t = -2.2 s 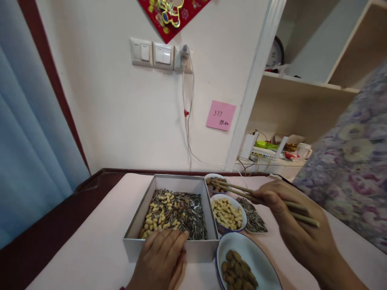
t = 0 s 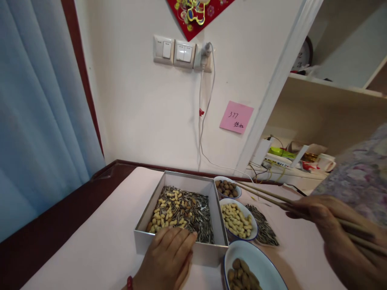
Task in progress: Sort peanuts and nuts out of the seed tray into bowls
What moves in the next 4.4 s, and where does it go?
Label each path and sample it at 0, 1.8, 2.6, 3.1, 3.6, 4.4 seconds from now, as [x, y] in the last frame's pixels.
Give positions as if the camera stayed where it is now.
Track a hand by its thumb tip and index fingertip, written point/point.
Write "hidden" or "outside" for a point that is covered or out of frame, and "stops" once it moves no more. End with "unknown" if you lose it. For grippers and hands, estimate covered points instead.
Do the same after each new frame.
pair of wooden chopsticks: [305, 214] [312, 216] [202, 192] [219, 195] [347, 249] [212, 194]
right hand: [300, 205]/[285, 207] [319, 209]/[301, 210] [200, 184]/[204, 193] [219, 186]/[219, 196] [361, 248]/[340, 245] [211, 184]/[214, 196]

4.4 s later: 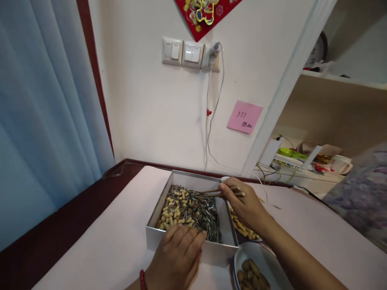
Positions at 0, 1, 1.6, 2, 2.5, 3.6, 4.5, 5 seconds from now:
pair of wooden chopsticks: [221, 193] [280, 203] [338, 234] [228, 197] [219, 194] [333, 214] [214, 189] [214, 190]
right hand: [220, 184]/[223, 196] [283, 195]/[271, 201] [348, 228]/[327, 227] [227, 188]/[228, 200] [216, 186]/[220, 193] [350, 216]/[331, 213] [210, 182]/[214, 188] [211, 181]/[214, 187]

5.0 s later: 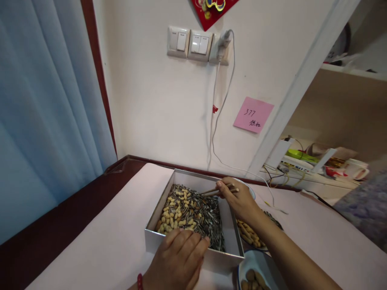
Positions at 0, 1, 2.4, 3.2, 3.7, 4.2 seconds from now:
pair of wooden chopsticks: [218, 192] [380, 264] [227, 196] [273, 210] [340, 232] [226, 194]
right hand: [216, 182]/[218, 188] outside/[371, 254] [226, 187]/[227, 191] unknown

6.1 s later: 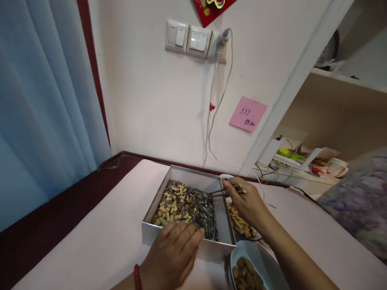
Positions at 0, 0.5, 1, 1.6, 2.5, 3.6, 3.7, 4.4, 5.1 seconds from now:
pair of wooden chopsticks: [227, 193] [231, 195] [235, 196] [240, 198] [276, 205] [247, 197] [252, 198] [231, 202] [225, 199]
right hand: [223, 182]/[226, 192] [232, 184]/[231, 194] unknown

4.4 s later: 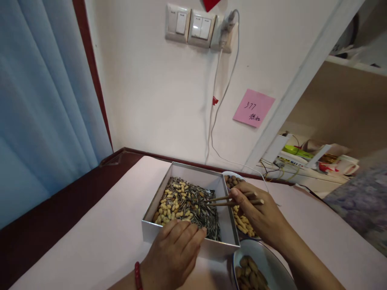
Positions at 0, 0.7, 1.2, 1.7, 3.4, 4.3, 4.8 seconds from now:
pair of wooden chopsticks: [235, 201] [229, 198] [251, 202] [382, 258] hidden [236, 208] [251, 209]
right hand: [233, 189]/[235, 204] [226, 186]/[228, 200] [257, 191]/[252, 205] outside/[369, 251] unknown

